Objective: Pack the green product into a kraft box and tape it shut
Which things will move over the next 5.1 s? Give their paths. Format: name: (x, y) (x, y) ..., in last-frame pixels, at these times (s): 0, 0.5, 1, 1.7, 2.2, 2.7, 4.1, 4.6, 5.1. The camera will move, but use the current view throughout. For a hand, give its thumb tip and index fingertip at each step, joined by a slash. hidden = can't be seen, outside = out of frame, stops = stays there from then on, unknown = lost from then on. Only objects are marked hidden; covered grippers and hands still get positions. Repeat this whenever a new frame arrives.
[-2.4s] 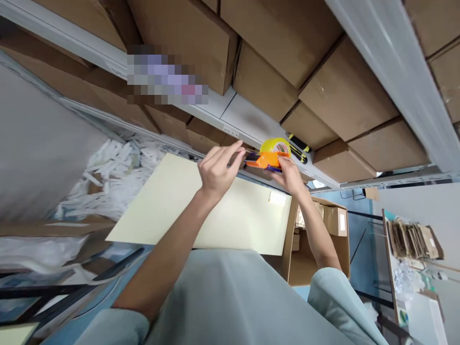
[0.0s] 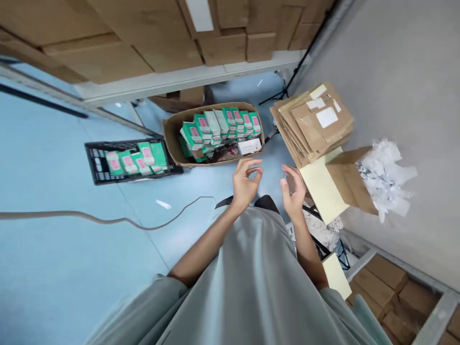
green and pink product box: (221, 121) (221, 121) (221, 121) (217, 121) (214, 131) (267, 168) (351, 340) (347, 343) outside
left hand: (262, 169)/(262, 163) (192, 148)/(187, 136) (200, 133)/(196, 129) (202, 141)/(201, 138) (193, 130)/(198, 131) (249, 180)/(254, 162) outside/(358, 327) outside/(353, 330) outside
right hand: (282, 180)/(282, 167) (210, 121)/(214, 119) (199, 122)/(208, 115) (206, 128)/(215, 122) (197, 132)/(215, 124) (278, 160)/(286, 153) outside outside outside

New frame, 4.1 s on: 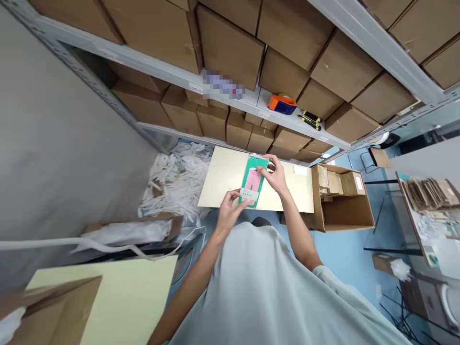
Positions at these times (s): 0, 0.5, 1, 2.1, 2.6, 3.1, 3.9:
green and pink product box: (252, 181) (257, 169) (280, 165) (266, 167) (261, 160) (261, 151) (259, 148)
left hand: (249, 200)/(239, 197) (257, 187)/(245, 188) (277, 179)/(269, 178) (251, 153)/(260, 161) (246, 159)/(249, 163) (255, 151)/(252, 143) (242, 161)/(248, 164)
right hand: (255, 166)/(261, 159) (260, 158)/(265, 149) (286, 151)/(280, 149) (267, 180)/(267, 170) (258, 174)/(261, 162) unknown

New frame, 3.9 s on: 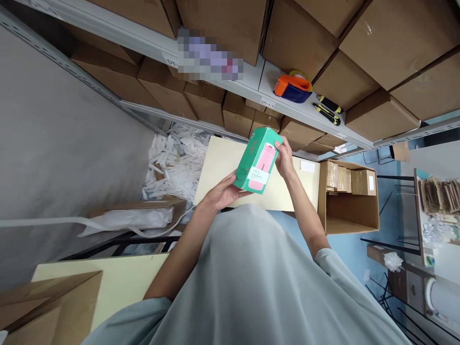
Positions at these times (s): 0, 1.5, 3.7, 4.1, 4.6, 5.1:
green and pink product box: (258, 160) (220, 156) stops
small kraft cardboard box: hidden hidden outside outside outside (264, 195)
left hand: (236, 174)/(246, 171) (228, 169)/(213, 161) outside outside outside (232, 198)/(229, 196)
right hand: (275, 140)/(273, 143) (226, 148)/(223, 143) outside outside (195, 342)/(198, 290) (292, 198)/(291, 193)

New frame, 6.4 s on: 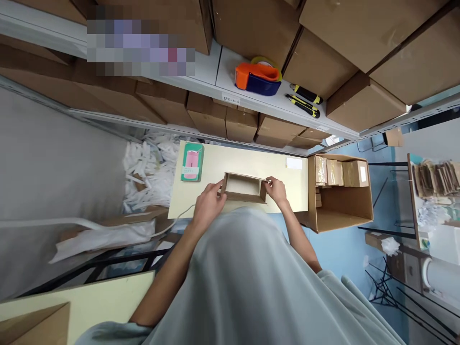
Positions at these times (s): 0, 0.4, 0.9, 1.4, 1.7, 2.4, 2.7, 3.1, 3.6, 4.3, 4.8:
orange and blue tape dispenser: (258, 77) (258, 77) (258, 77) (258, 77) (258, 77) (258, 77) (258, 77) (258, 77) (254, 74) (249, 153) (251, 169)
small kraft cardboard box: (244, 187) (252, 181) (253, 182) (247, 184) (248, 184) (247, 183) (246, 180) (230, 193) stops
left hand: (221, 193)/(224, 181) (234, 191)/(232, 181) (234, 190)/(227, 178) (234, 183)/(227, 174) (236, 181)/(230, 170) (242, 183)/(239, 173) (239, 180)/(237, 172) (229, 148)/(231, 139) (238, 115)/(245, 109) (243, 176)/(243, 172) (230, 182)/(226, 168)
right hand: (266, 182)/(264, 180) (261, 172)/(261, 170) (265, 174)/(261, 170) (263, 181)/(261, 179) (266, 179)/(267, 176) (268, 184)/(267, 180) (264, 180)/(265, 176) (270, 142)/(272, 131) (262, 92)/(262, 74) (244, 169)/(243, 160) (244, 183)/(240, 176)

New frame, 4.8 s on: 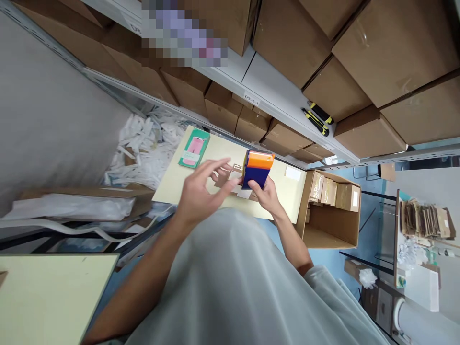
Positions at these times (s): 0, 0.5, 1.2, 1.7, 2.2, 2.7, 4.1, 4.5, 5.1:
orange and blue tape dispenser: (257, 169) (256, 179) (263, 198) (252, 186) (256, 188) (254, 188) (298, 196) (287, 196) (285, 195)
small kraft cardboard box: (236, 182) (236, 182) (236, 182) (236, 182) (236, 182) (236, 182) (262, 179) (260, 182) (256, 184)
left hand: (235, 177)/(235, 161) (252, 170)/(250, 165) (222, 175)/(217, 177) (216, 176)/(215, 177) (222, 175)/(218, 177) (229, 176)/(227, 179) (239, 193)/(241, 170) (240, 192)/(239, 169) (245, 197)/(241, 170)
right hand: (248, 180)/(244, 173) (251, 198)/(251, 183) (264, 207)/(273, 207) (252, 193)/(260, 196) (257, 194)/(262, 196) (255, 193)/(261, 197) (297, 203)/(303, 206) (285, 202)/(289, 204) (276, 198)/(278, 198)

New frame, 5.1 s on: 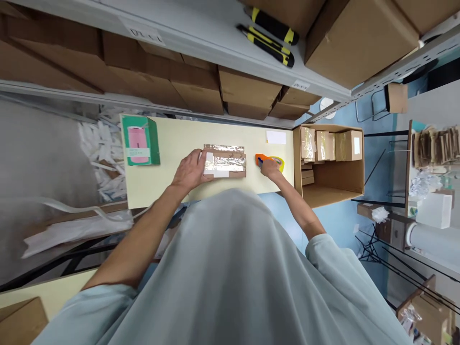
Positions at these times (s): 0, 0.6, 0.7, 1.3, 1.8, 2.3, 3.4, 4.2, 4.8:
orange and blue tape dispenser: (270, 164) (222, 30) outside outside outside stops
small kraft cardboard box: (224, 161) (197, 168) (197, 168) (197, 168) (215, 161) (220, 162) (207, 149) (211, 166) (201, 162)
left hand: (221, 178)/(206, 148) (229, 89)/(225, 49) (220, 66)/(209, 15) (182, 120)/(176, 101) (208, 168)/(196, 159) (204, 166)/(206, 170) unknown
right hand: (259, 170)/(263, 169) (224, 57)/(221, 53) (204, 21)/(208, 24) (183, 11)/outside (234, 168)/(250, 162) (243, 165)/(242, 163) (247, 151)/(242, 150) (251, 157)/(251, 156) (232, 147)/(235, 149)

